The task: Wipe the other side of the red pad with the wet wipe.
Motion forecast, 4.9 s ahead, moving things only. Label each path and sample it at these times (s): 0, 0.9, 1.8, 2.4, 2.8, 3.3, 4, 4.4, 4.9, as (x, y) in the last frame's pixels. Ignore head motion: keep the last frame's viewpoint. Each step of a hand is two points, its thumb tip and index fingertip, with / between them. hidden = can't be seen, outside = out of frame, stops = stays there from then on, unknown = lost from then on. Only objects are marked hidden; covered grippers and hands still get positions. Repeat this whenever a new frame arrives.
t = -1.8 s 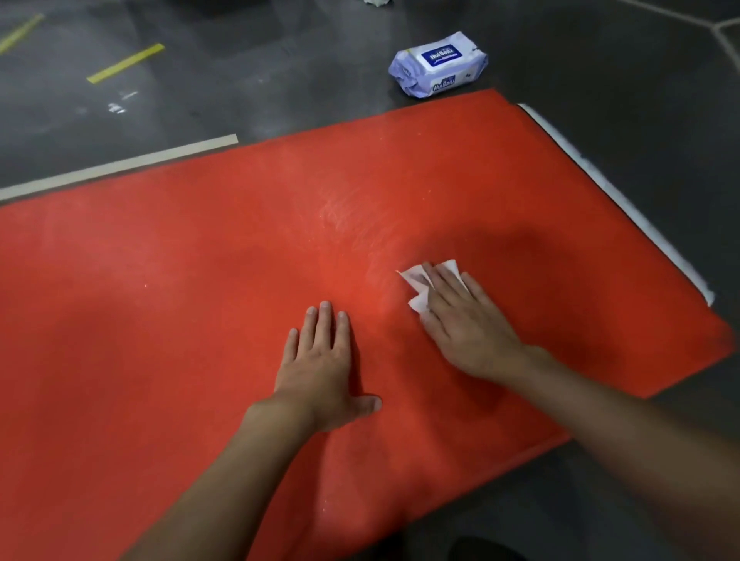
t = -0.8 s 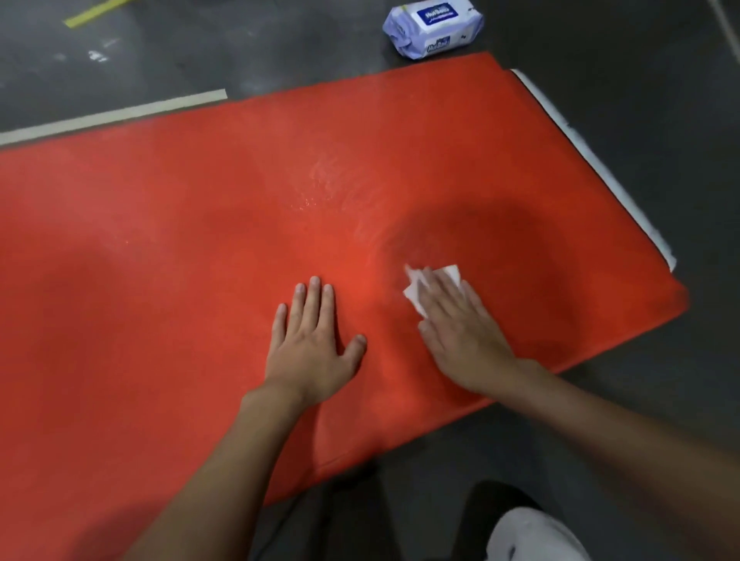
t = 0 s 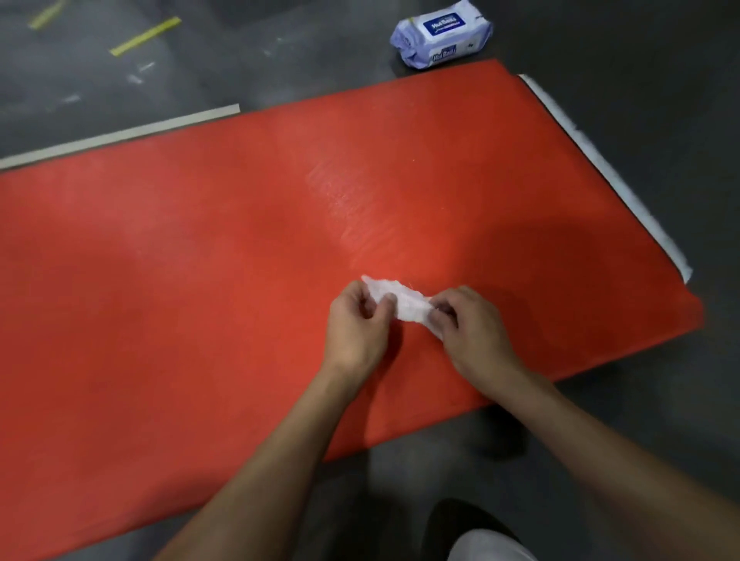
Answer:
white wet wipe: (405, 303) (469, 287) (414, 321) (392, 358) (373, 372) (368, 355) (362, 300) (352, 298) (358, 257)
left hand: (386, 297)/(378, 313) (369, 379)/(345, 308) (372, 390)/(347, 310) (325, 380)/(319, 321) (296, 379)/(309, 321) (281, 364)/(303, 322) (286, 347)/(263, 278) (287, 350)/(251, 272) (270, 318)/(248, 261)
right hand: (433, 315)/(429, 307) (457, 300)/(431, 268) (385, 359)/(376, 321) (365, 415)/(351, 376) (354, 418)/(341, 379) (343, 403)/(332, 364) (342, 324)/(334, 289) (313, 332)/(313, 298) (317, 281)/(323, 245)

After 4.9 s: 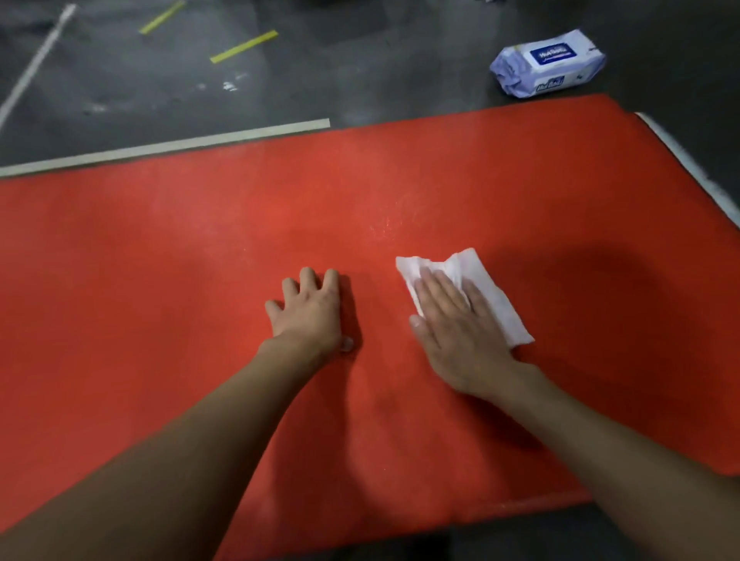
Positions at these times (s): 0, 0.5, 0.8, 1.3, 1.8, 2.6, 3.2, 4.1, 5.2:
white wet wipe: (459, 296) (412, 285) (413, 273) (411, 267) (409, 239) (391, 219) (372, 200) (391, 158) (327, 160)
left hand: (352, 349)/(334, 284) (347, 352)/(338, 265) (349, 352)/(337, 263) (341, 299)/(320, 225) (341, 301)/(318, 216) (311, 253)/(312, 195) (303, 245)/(307, 165) (306, 246)/(301, 168) (312, 238)/(277, 183)
right hand: (413, 318)/(417, 277) (386, 324)/(379, 284) (387, 306)/(387, 265) (378, 285)/(379, 248) (388, 246)/(386, 214) (371, 215)/(375, 187) (354, 197)/(364, 168) (365, 153)/(382, 129) (308, 166)/(308, 142)

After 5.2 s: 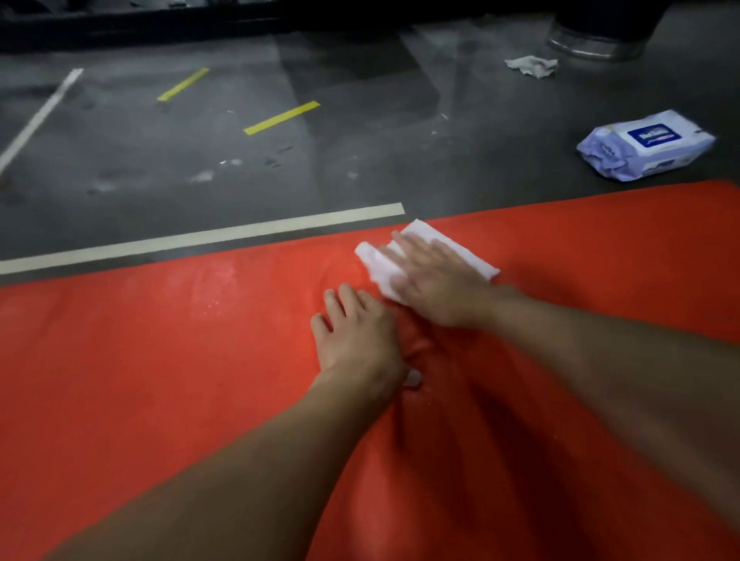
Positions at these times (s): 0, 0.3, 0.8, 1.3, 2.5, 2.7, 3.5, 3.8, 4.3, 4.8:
white wet wipe: (419, 261) (408, 270) (448, 298) (447, 326) (464, 418) (507, 393) (504, 383) (486, 388) (447, 407) (425, 458)
left hand: (418, 378)/(358, 296) (418, 390)/(366, 312) (405, 412)/(358, 322) (413, 448)/(355, 325) (414, 507)/(361, 369) (412, 510)/(361, 370) (411, 504)/(362, 370) (410, 503)/(361, 370) (411, 500)/(361, 372) outside/(370, 401)
right hand: (396, 270)/(389, 237) (391, 283)/(378, 250) (409, 306)/(413, 266) (419, 339)/(409, 300) (429, 449)/(408, 398) (463, 417)/(474, 355) (475, 402)/(485, 392) (481, 402)/(495, 358) (443, 440)/(431, 383) (406, 513)/(394, 429)

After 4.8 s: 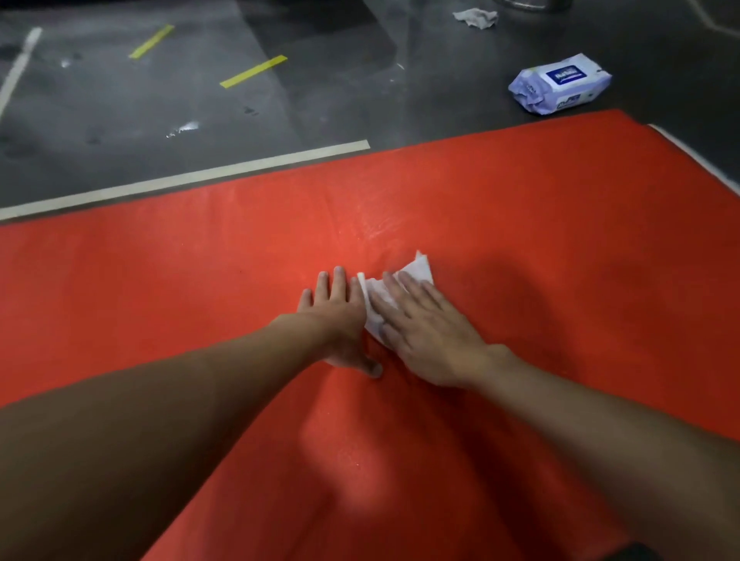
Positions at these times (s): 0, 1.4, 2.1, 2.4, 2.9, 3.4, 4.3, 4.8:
white wet wipe: (393, 296) (439, 323) (463, 371) (471, 392) (497, 442) (461, 529) (433, 513) (381, 520)
left hand: (380, 372)/(354, 271) (409, 472)/(357, 357) (411, 532)/(359, 397) outside/(361, 413) outside/(359, 421) outside/(358, 429) (319, 512)/(305, 429) (317, 512)/(310, 441)
right hand: (382, 325)/(371, 286) (437, 340)/(437, 296) (452, 397)/(459, 345) (460, 421)/(464, 365) (507, 467)/(497, 402) outside/(456, 475) (406, 527)/(408, 452) (369, 547)/(360, 463)

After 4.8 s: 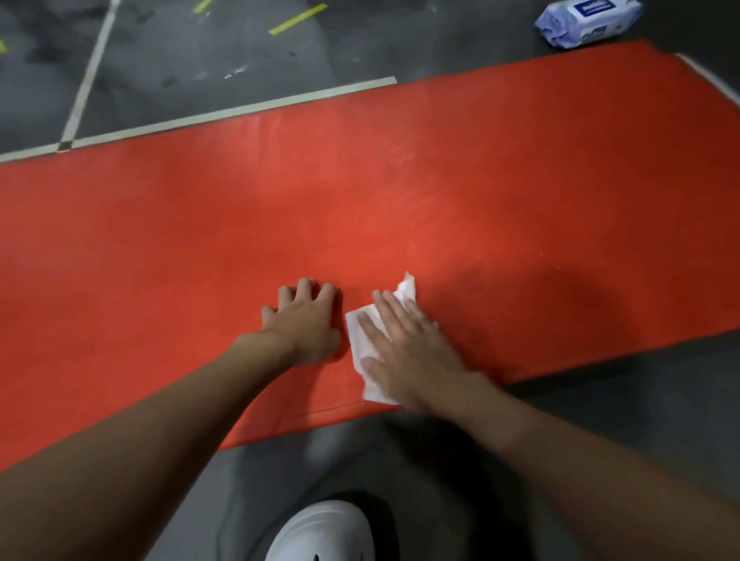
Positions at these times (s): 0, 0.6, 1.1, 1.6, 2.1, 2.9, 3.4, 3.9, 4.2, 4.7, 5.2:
white wet wipe: (382, 340) (376, 310) (390, 276) (375, 257) (365, 252) (358, 245) (383, 214) (385, 194) (393, 186) (358, 188) (363, 175)
left hand: (336, 330)/(333, 289) (338, 321)/(330, 278) (335, 326)/(304, 258) (335, 326)/(306, 259) (334, 328)/(306, 256) (331, 295)/(313, 227) (328, 261)/(309, 192) (336, 244)/(314, 201) (332, 247)/(320, 181) (331, 221)/(320, 176) (321, 212)/(309, 167)
right hand: (371, 351)/(369, 306) (363, 325)/(362, 285) (370, 287)/(383, 250) (373, 267)/(372, 235) (354, 268)/(355, 231) (350, 259)/(354, 223) (364, 220)/(379, 188) (376, 200)/(385, 168) (381, 191)/(393, 160) (358, 195)/(359, 164) (346, 187)/(356, 154)

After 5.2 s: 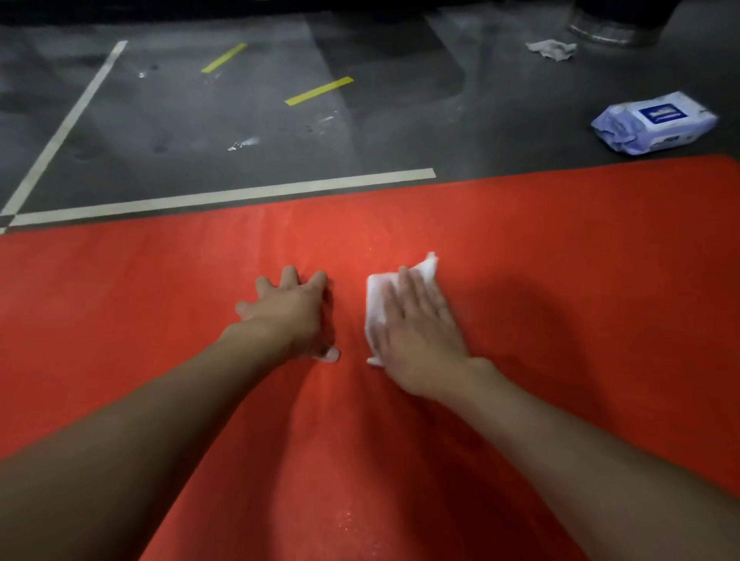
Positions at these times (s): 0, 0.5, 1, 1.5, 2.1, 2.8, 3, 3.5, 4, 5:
white wet wipe: (399, 308) (408, 281) (380, 266) (387, 240) (381, 215) (335, 215) (334, 213) (297, 218) (320, 217) (296, 271)
left hand: (339, 364)/(326, 290) (328, 337)/(312, 240) (323, 340)/(311, 241) (323, 342)/(314, 242) (325, 342)/(314, 242) (303, 336)/(292, 235) (248, 341)/(254, 242) (252, 341)/(256, 242) stops
right hand: (376, 324)/(390, 275) (397, 283)/(407, 246) (372, 281)/(380, 241) (370, 247)/(382, 215) (363, 221)/(375, 191) (320, 227)/(323, 198) (322, 225)/(327, 195) (290, 234)/(298, 203) (306, 225)/(323, 196) (276, 295)/(290, 254)

